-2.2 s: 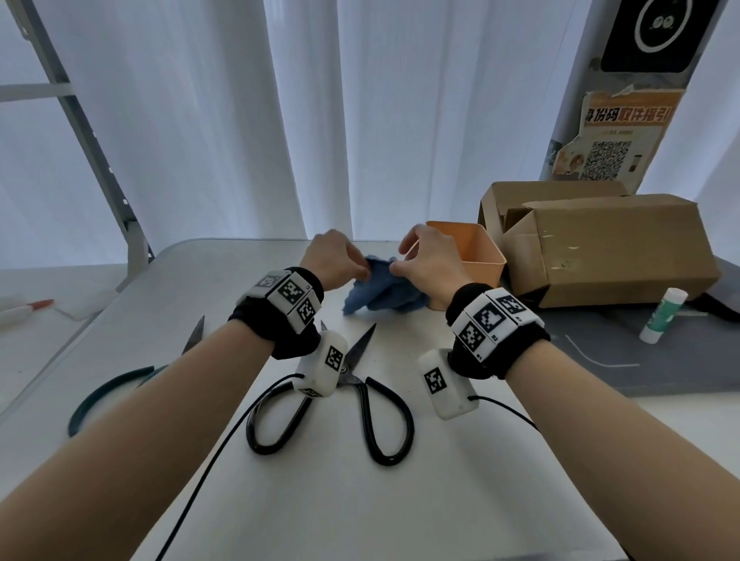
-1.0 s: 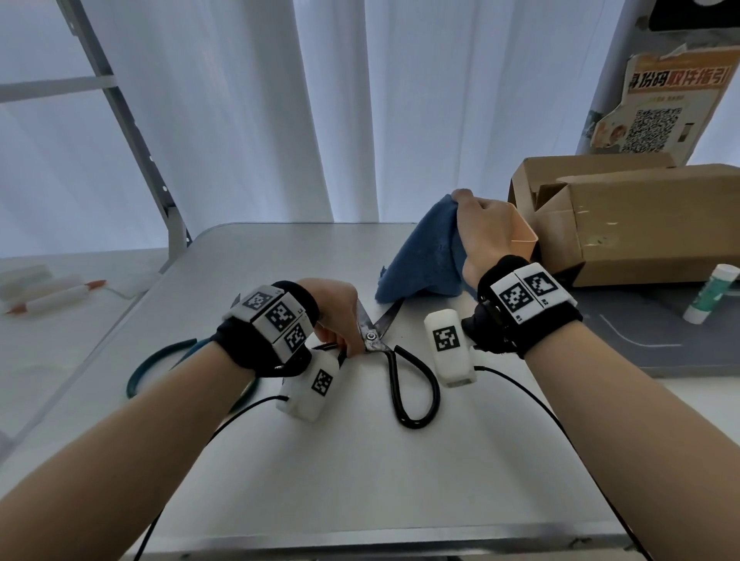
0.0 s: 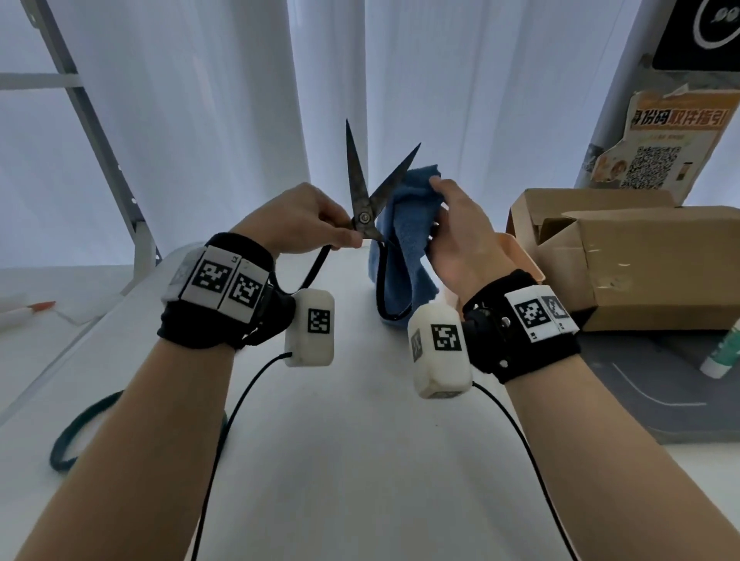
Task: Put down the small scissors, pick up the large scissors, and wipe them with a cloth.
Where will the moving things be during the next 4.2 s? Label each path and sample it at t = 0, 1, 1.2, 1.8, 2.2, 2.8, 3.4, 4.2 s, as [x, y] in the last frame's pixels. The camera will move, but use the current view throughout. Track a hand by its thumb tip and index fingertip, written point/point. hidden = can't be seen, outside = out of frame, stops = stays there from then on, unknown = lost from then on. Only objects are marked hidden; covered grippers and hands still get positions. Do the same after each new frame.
large black-handled scissors: [364, 219] [361, 213] [359, 215] [357, 211] [356, 208] [356, 209] [339, 197] [368, 175]
blue cloth: [406, 243] [385, 284] [395, 279] [371, 268] [371, 267] [370, 267] [404, 245] [375, 261]
left hand: [364, 237]/[351, 245] [366, 227]/[354, 234] [368, 230]/[354, 239] [367, 216]/[347, 236] [366, 210]/[348, 231] [369, 213]/[352, 230] [351, 196]/[339, 212] [357, 161]/[345, 211]
right hand: [430, 181]/[419, 188] [376, 201]/[365, 215] [378, 208]/[366, 217] [373, 216]/[368, 211] [377, 203]/[372, 209] [379, 207]/[367, 209] [403, 203]/[391, 196] [389, 181]/[382, 170]

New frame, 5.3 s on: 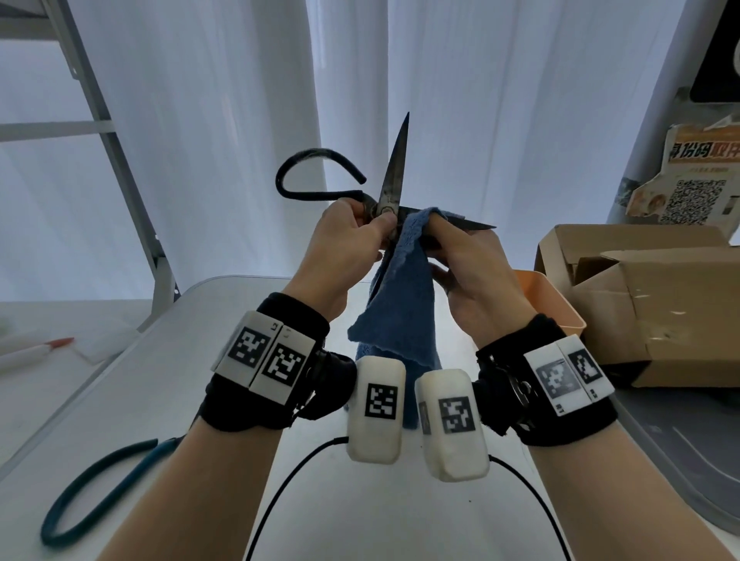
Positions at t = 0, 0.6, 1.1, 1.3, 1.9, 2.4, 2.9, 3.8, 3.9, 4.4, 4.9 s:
large black-handled scissors: [387, 209] [344, 194] [376, 215] [379, 219] [384, 221] [376, 237] [380, 236] [375, 228] [374, 226] [364, 220] [367, 223]
blue cloth: [402, 307] [416, 304] [429, 279] [407, 309] [402, 319] [399, 333] [404, 334] [397, 326] [393, 326] [433, 296] [383, 331]
left hand: [390, 208]/[390, 216] [347, 192]/[342, 195] [377, 214]/[380, 210] [381, 220]/[382, 218] [386, 224]/[386, 217] [381, 270]/[387, 224] [382, 265]/[395, 219] [371, 250]/[397, 202] [372, 244]/[397, 202] [358, 237]/[379, 212] [365, 239]/[373, 215]
right hand: [416, 217]/[409, 222] [442, 224]/[439, 217] [442, 209]/[428, 219] [427, 217]/[406, 236] [398, 245]/[386, 252] [387, 256]/[368, 252] [395, 257]/[370, 251] [382, 254]/[374, 245] [383, 247]/[375, 241] [441, 229]/[440, 209] [392, 244]/[382, 238]

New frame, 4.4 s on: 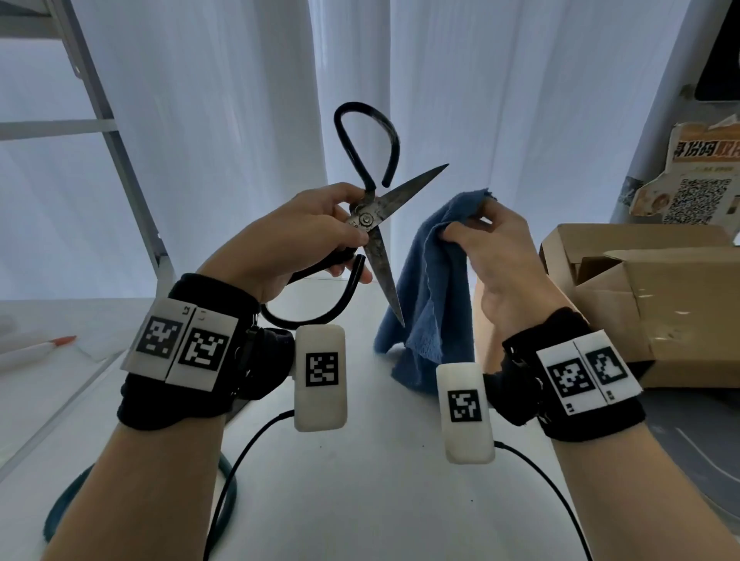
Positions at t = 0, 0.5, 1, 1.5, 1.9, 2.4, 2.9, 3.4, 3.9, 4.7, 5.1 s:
large black-handled scissors: [367, 219] [369, 222] [379, 228] [378, 235] [381, 230] [378, 231] [380, 225] stops
blue cloth: [435, 295] [385, 330] [393, 337] [392, 340] [395, 338] [391, 336] [393, 333] [391, 334] [399, 326] stops
left hand: [360, 236]/[382, 210] [367, 237]/[376, 214] [378, 241]/[386, 217] [376, 241]/[383, 222] [380, 232]/[386, 220] [377, 231]/[381, 222] [376, 225]/[384, 217] [374, 227]/[381, 216] [380, 222]/[385, 210] [377, 221]/[380, 210] [374, 223]/[377, 211]
right hand: [443, 228]/[443, 208] [395, 242]/[385, 237] [390, 254]/[382, 242] [396, 266]/[378, 253] [391, 262]/[379, 251] [388, 254]/[374, 251] [381, 252]/[371, 250] [387, 253]/[376, 249] [393, 242]/[400, 244] [391, 246]/[385, 240] [388, 258]/[382, 252]

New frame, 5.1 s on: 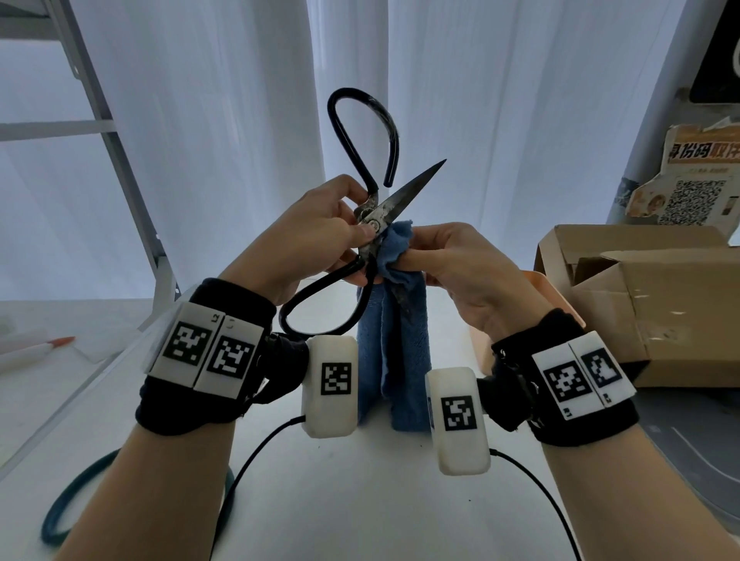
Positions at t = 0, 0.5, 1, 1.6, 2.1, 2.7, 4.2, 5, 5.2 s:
large black-handled scissors: [375, 223] [370, 217] [371, 220] [376, 221] [367, 222] [362, 219] [372, 226] [361, 224] [359, 217]
left hand: [372, 224]/[375, 212] [369, 219]/[371, 206] [368, 221]/[374, 210] [374, 224]/[382, 212] [361, 222]/[369, 210] [357, 219]/[365, 207] [368, 225]/[376, 214] [359, 220]/[367, 209] [353, 214]/[363, 204]
right hand: [386, 258]/[380, 253] [384, 259]/[381, 262] [385, 253]/[396, 260] [386, 246]/[387, 248] [378, 270]/[371, 264] [374, 273]/[381, 277] [382, 257]/[377, 256] [370, 255]/[364, 254] [372, 261]/[367, 258]

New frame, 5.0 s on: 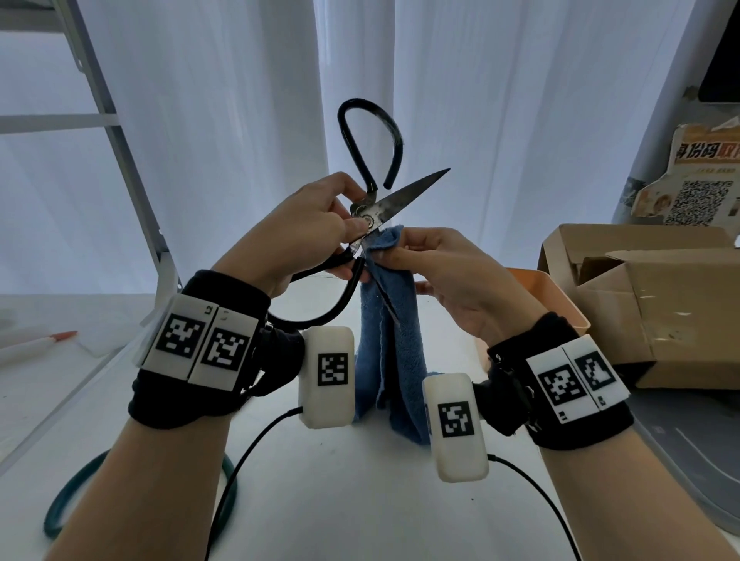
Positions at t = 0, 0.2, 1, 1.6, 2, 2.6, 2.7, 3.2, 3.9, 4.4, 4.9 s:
large black-handled scissors: [367, 221] [364, 213] [357, 207] [346, 206] [350, 202] [358, 205] [355, 203] [353, 210] [362, 217] [349, 210] [361, 210]
blue cloth: [391, 335] [394, 336] [400, 347] [402, 358] [400, 337] [394, 340] [393, 341] [397, 348] [403, 331] [385, 338] [391, 345]
left hand: [364, 217]/[372, 206] [359, 210]/[369, 200] [350, 207]/[359, 196] [336, 202]/[347, 193] [342, 199]/[350, 189] [350, 199]/[355, 189] [349, 198]/[353, 188] [344, 206]/[350, 195] [355, 214]/[361, 204] [341, 206]/[350, 196] [353, 206]/[360, 195]
right hand: [375, 252]/[368, 251] [377, 258]/[371, 255] [378, 284]/[380, 279] [380, 310]/[389, 309] [394, 254]/[384, 263] [375, 269]/[381, 287] [371, 259]/[381, 284] [383, 298]/[376, 297] [423, 252]/[398, 249] [418, 228]/[386, 246] [375, 260]/[373, 272]

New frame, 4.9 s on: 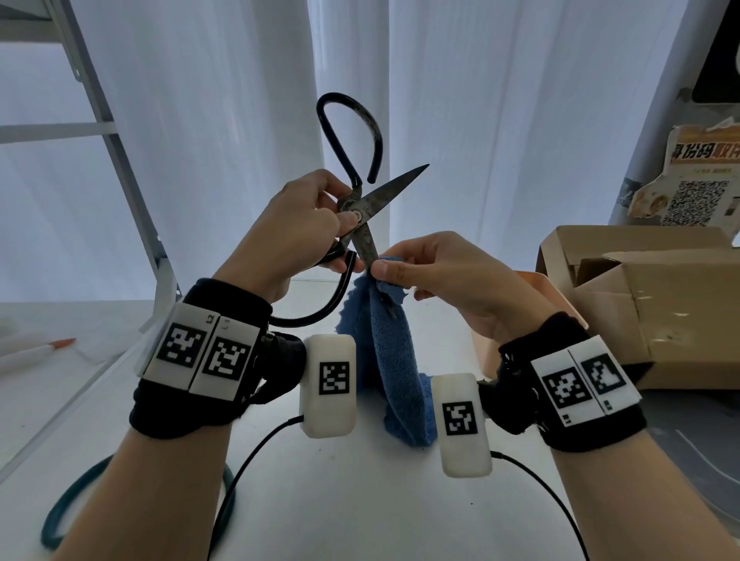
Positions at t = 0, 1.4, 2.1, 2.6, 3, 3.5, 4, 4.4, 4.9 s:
large black-handled scissors: [356, 215] [356, 224] [369, 215] [371, 215] [375, 222] [373, 223] [352, 193] [345, 183] [391, 208]
blue cloth: [387, 349] [371, 340] [371, 332] [372, 337] [376, 335] [374, 336] [385, 322] [379, 319] [372, 316]
left hand: [349, 211]/[355, 200] [354, 220]/[358, 211] [379, 233]/[374, 199] [381, 236]/[375, 195] [370, 221]/[367, 211] [369, 225]/[370, 214] [344, 200]/[342, 196] [343, 193]/[336, 191] [396, 219]/[387, 219]
right hand: [371, 265]/[369, 276] [367, 274]/[364, 267] [380, 249]/[374, 258] [387, 246]/[375, 254] [390, 243]/[386, 247] [396, 246]/[385, 247] [431, 219]/[416, 221] [409, 234]/[390, 226] [405, 222]/[395, 219]

